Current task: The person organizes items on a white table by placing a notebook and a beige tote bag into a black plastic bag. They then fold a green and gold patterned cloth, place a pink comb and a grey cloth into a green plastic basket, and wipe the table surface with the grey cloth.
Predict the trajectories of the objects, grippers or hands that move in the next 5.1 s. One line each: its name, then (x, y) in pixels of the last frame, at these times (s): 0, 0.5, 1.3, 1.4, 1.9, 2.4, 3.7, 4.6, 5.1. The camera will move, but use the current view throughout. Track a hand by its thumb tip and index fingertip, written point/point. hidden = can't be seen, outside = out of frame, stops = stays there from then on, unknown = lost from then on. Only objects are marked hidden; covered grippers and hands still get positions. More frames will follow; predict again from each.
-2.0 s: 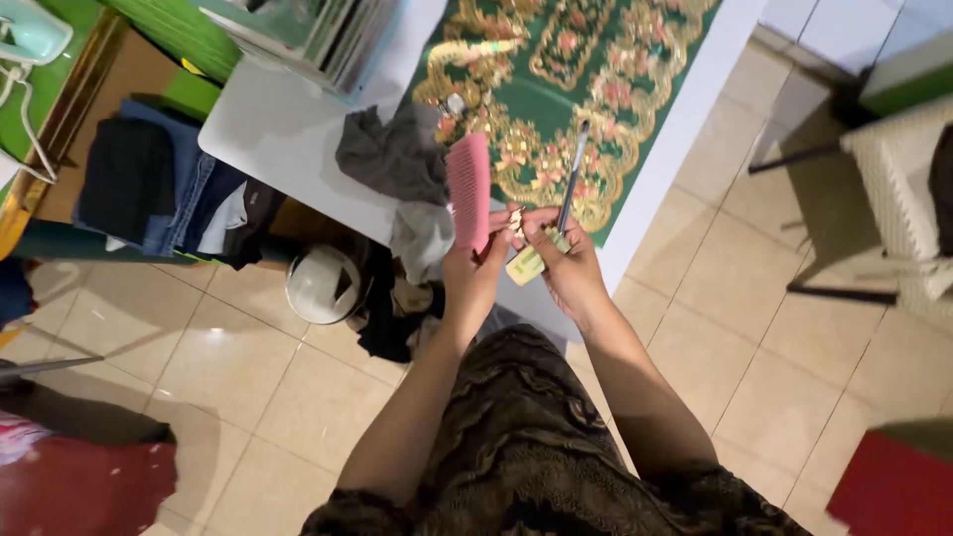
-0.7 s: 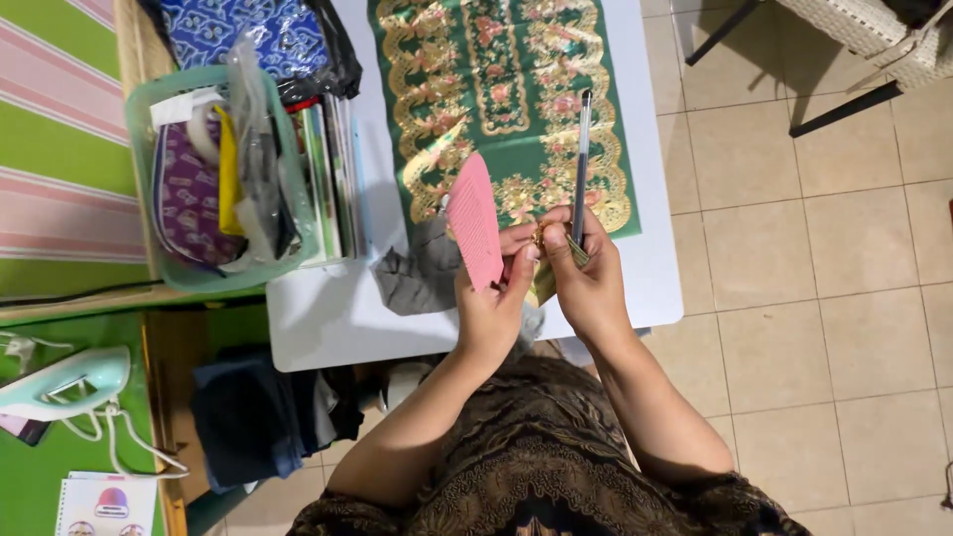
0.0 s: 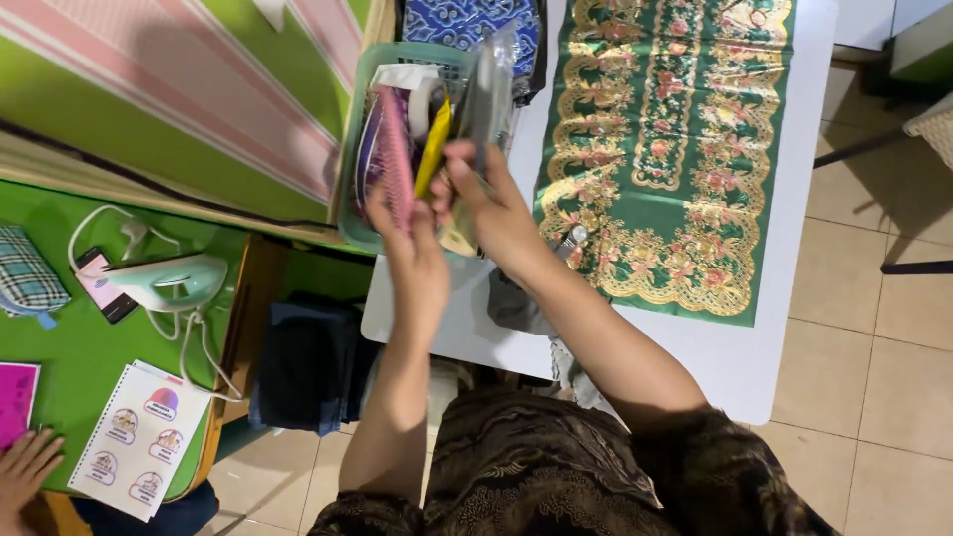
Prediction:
pink comb: (395, 156) (399, 135) (401, 132) (395, 132) (382, 132) (257, 229) stops
bunch of pen and small yellow items: (469, 194) (448, 130) hidden hidden hidden hidden hidden hidden hidden
silver wristwatch: (575, 238) (575, 238) (575, 238) (575, 238) (550, 218) (468, 261) (355, 212) (291, 330) (291, 330)
dark grey cloth: (517, 302) (517, 302) (517, 302) (517, 302) (517, 302) (517, 302) (504, 296) (453, 314) (465, 339)
light grey cloth: (575, 375) (575, 375) (575, 375) (575, 375) (575, 375) (575, 375) (575, 375) (556, 331) (507, 350)
left hand: (421, 207)/(399, 177) (400, 171)/(389, 138) (393, 183)/(398, 135) (384, 175)/(391, 141) (390, 207)/(399, 186) (420, 235)/(426, 232) (372, 240)/(344, 204) (423, 327)/(410, 313) (446, 328)/(455, 319)
right hand: (460, 168)/(451, 155) (418, 150)/(439, 149) (454, 309)/(442, 307) (494, 276)/(486, 261) (545, 248)/(552, 224) (470, 279)/(458, 261) (477, 335)/(476, 277) (534, 374)/(519, 321) (484, 373)/(486, 313)

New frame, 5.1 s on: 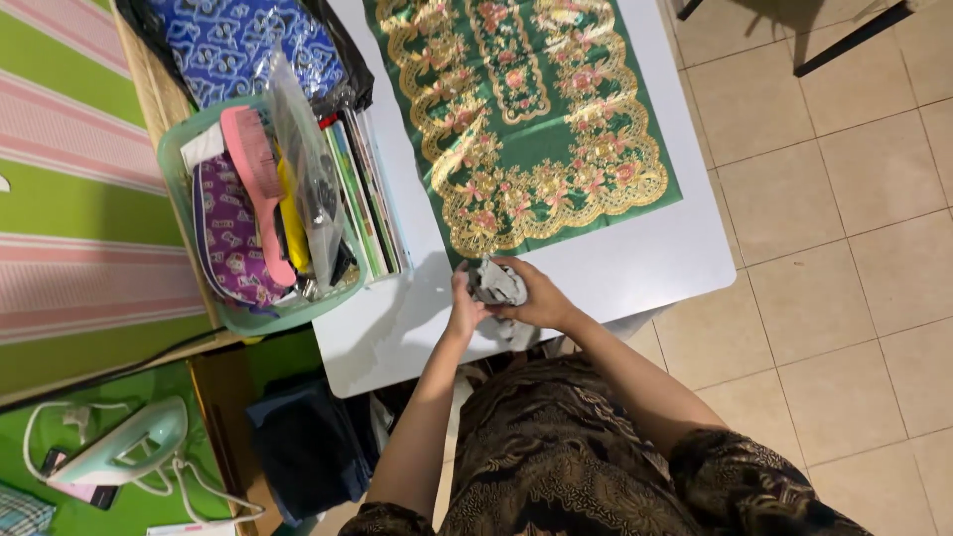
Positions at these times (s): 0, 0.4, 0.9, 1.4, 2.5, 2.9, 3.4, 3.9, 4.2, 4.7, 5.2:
dark grey cloth: (476, 283) (552, 313) (558, 310) (470, 263) outside outside outside outside outside outside outside
light grey cloth: (502, 283) (550, 277) (548, 285) (494, 312) outside outside outside outside hidden hidden hidden
green and gold table runner: (506, 60) (513, 52) (500, 52) outside stops
left hand: (458, 274)/(467, 265) (493, 312)/(487, 272) (497, 312)/(483, 275) (481, 271)/(455, 255) outside/(918, 126) outside outside outside outside outside outside
right hand: (498, 315)/(496, 256) (561, 299)/(571, 237) (553, 309)/(566, 245) (487, 287)/(496, 246) outside outside outside outside outside outside outside

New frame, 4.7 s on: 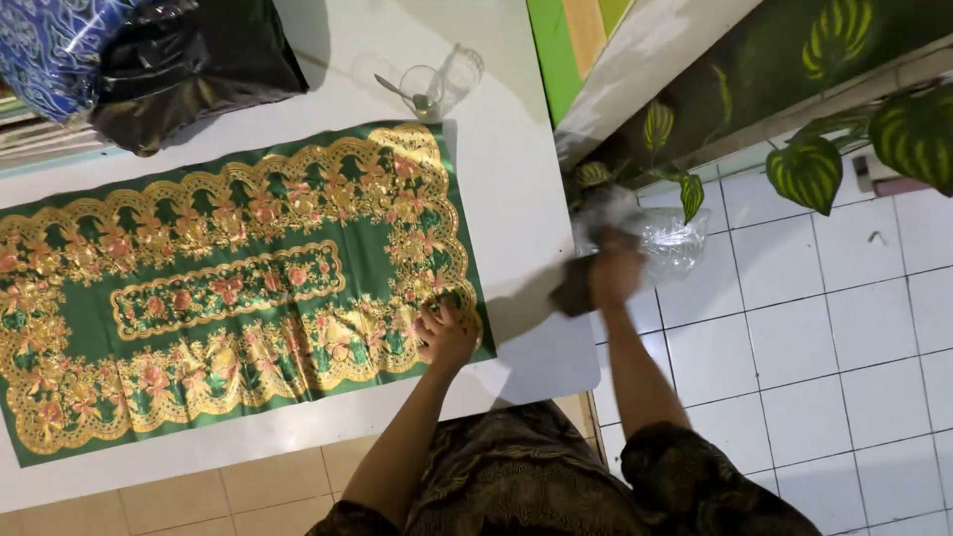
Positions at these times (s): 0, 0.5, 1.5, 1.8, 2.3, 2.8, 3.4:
dark grey cloth: (581, 280) (531, 234) (528, 159) stops
light grey cloth: (610, 216) (525, 180) (546, 124) stops
clear glass with spoon: (423, 92) (423, 92) (450, 140) (444, 139) (429, 142) stops
left hand: (477, 327)/(444, 303) (485, 334)/(451, 298) (463, 323)/(458, 276) (467, 319)/(453, 276) (461, 337)/(441, 311) (414, 413)/(401, 386) (319, 489)/(335, 442)
right hand: (606, 253)/(612, 241) (526, 233)/(518, 210) (428, 151)/(444, 107) (428, 156)/(449, 112) (457, 330)/(442, 304) (425, 387)/(416, 344) (324, 523)/(311, 501)

